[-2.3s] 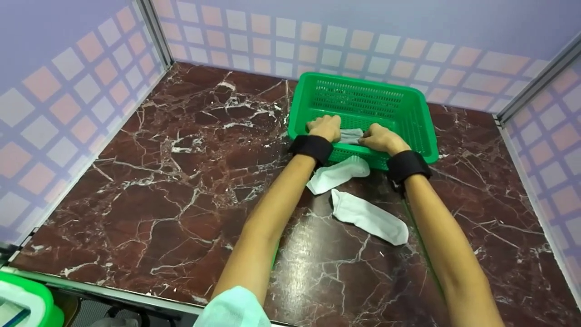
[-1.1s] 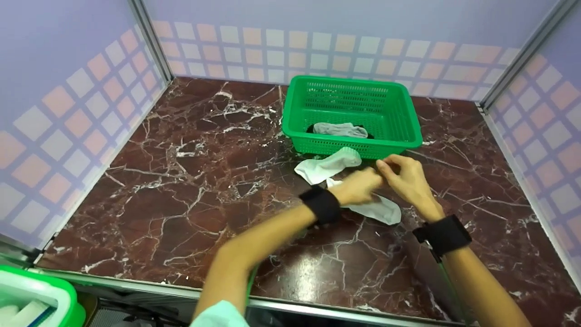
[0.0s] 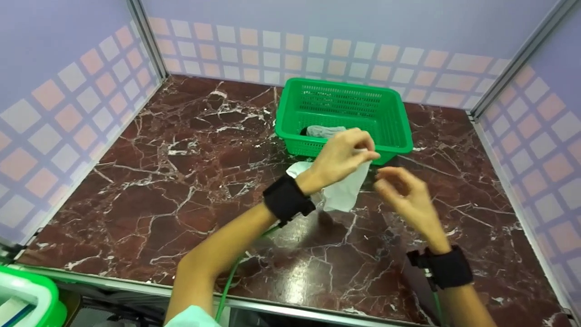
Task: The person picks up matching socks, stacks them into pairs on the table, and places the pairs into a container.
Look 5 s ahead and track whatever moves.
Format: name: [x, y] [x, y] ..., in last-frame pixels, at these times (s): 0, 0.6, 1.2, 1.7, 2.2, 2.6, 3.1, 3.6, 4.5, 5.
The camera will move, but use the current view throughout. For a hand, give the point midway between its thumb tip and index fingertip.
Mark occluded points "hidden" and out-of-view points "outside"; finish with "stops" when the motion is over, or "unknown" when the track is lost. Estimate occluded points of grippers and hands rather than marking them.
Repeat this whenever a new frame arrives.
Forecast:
white ankle sock: [345, 189] [336, 165] [328, 195] [326, 220] [329, 222] [325, 224] stops
white ankle sock: [299, 170] [299, 170] [299, 170] [299, 170] [299, 170] [299, 170] [299, 170] [299, 170] [299, 170] [334, 154]
left hand: [373, 153] [325, 119] [292, 171] [286, 204] [295, 211] [291, 211] [287, 210] [291, 207] [305, 175] [327, 161]
right hand: [375, 175] [348, 189] [358, 200] [356, 218] [358, 219] [350, 222] [348, 221] [350, 222] [344, 201] [321, 184]

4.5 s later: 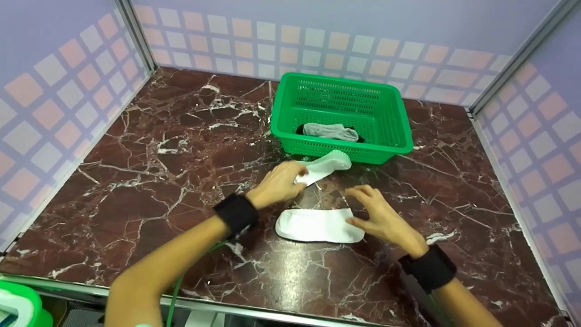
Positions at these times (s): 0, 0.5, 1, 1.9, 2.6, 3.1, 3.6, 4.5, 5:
white ankle sock: [321, 167] [336, 161] [332, 181] [332, 171] [340, 171] [331, 209] [327, 226] [323, 229] [324, 222]
left hand: [302, 176] [325, 161] [340, 160] [331, 137] [313, 149] [293, 188] [280, 209] [278, 213] [271, 200]
right hand: [343, 203] [318, 185] [328, 185] [331, 175] [345, 192] [360, 206] [354, 221] [350, 221] [354, 217]

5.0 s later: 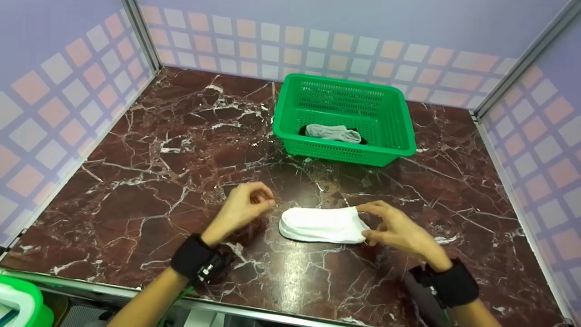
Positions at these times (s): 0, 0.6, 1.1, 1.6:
left hand: [273, 200] [291, 219] [290, 210] [289, 222]

